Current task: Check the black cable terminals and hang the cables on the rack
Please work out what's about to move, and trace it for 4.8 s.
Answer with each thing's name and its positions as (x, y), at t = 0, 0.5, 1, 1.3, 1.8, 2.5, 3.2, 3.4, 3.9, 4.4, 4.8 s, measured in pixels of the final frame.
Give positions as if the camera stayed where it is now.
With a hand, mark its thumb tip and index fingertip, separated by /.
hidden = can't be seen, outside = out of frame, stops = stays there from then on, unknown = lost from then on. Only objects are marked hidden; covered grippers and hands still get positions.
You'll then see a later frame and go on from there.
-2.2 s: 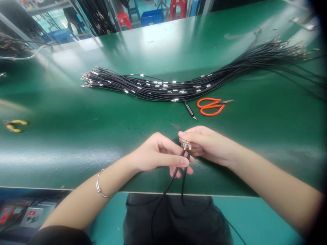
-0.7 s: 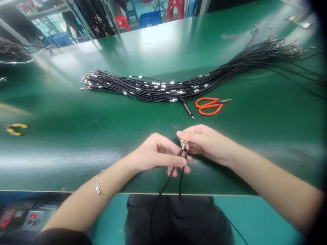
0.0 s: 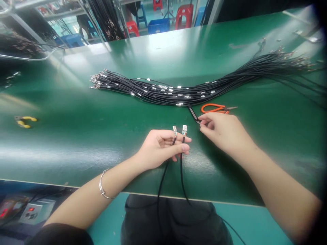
black pen: (194, 114) (192, 112) (194, 123) (196, 116) (232, 132) (235, 139) (238, 145) (236, 156) (242, 136) (206, 143) (180, 147)
left hand: (192, 148)/(189, 145) (190, 144)/(188, 140) (190, 143)/(184, 143) (190, 144)/(184, 144) (192, 148)/(178, 153) (192, 152)/(179, 154) (191, 149)/(178, 154) (191, 150)/(178, 154) (191, 148)/(175, 156) (188, 140)/(189, 143) (179, 130)/(183, 135)
right hand: (200, 125)/(196, 119) (192, 119)/(191, 121) (202, 129)/(201, 125) (203, 126)/(199, 122) (209, 123)/(200, 123) (203, 132)/(194, 132) (203, 134)/(196, 135) (198, 139)/(192, 139) (208, 126)/(201, 119) (193, 128)/(184, 120) (184, 136)/(178, 135)

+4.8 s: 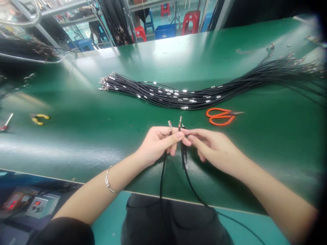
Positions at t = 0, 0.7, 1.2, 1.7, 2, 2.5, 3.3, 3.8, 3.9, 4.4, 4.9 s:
pair of black cables with metal terminals: (190, 184) (173, 231) (167, 183) (164, 155) stops
black pen: (184, 150) outside outside outside (171, 236) (203, 155) (196, 138) stops
black cable with metal terminals: hidden hidden hidden hidden hidden hidden (256, 108) (167, 197) (167, 195) (166, 201) (172, 203)
left hand: (184, 133)/(188, 138) (65, 128)/(66, 136) unknown

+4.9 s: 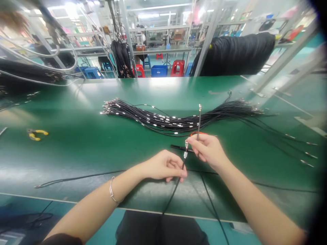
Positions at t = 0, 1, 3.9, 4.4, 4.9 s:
left hand: (189, 177)/(184, 177) (174, 148)/(173, 144) unknown
right hand: (187, 139)/(187, 144) (175, 159)/(180, 160) unknown

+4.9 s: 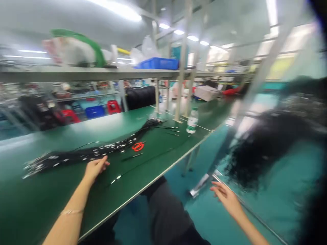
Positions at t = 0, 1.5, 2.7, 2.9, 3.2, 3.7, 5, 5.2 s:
black cable with metal terminals: hidden (116, 215) (119, 197) (118, 197) (117, 197) (116, 197) (118, 190) (118, 190)
left hand: (107, 156)/(107, 163) (111, 158)/(115, 160) (117, 159)/(119, 160) (115, 158)/(116, 159) (116, 158)/(117, 158) (119, 159)/(120, 159) (126, 164)/(128, 157) (126, 164)/(128, 158)

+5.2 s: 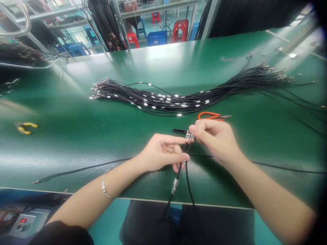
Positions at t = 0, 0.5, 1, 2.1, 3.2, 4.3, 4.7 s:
right hand: (189, 127)/(203, 141) (183, 129)/(201, 139) (183, 131)/(195, 141) (183, 129)/(197, 140) (184, 131)/(198, 141) stops

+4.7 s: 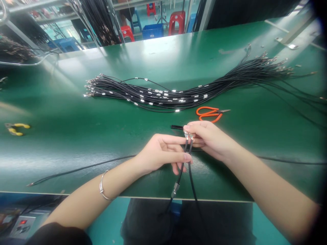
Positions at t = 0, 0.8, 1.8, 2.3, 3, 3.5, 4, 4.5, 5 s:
black cable with metal terminals: (167, 212) (167, 212) (185, 244) (182, 165) (185, 177) stops
black cable with metal terminals: hidden hidden hidden hidden hidden (205, 106) (168, 214) (166, 215) (165, 212)
left hand: (195, 160)/(196, 142) (195, 162)/(197, 143) (77, 105)/(77, 97) (39, 162)/(39, 168) (185, 123)/(184, 126) (142, 96)/(160, 105) (171, 120)/(173, 126) (178, 124)/(178, 125) (184, 125)/(179, 129)
right hand: (182, 128)/(197, 136) (182, 126)/(196, 135) (285, 102)/(272, 115) unknown

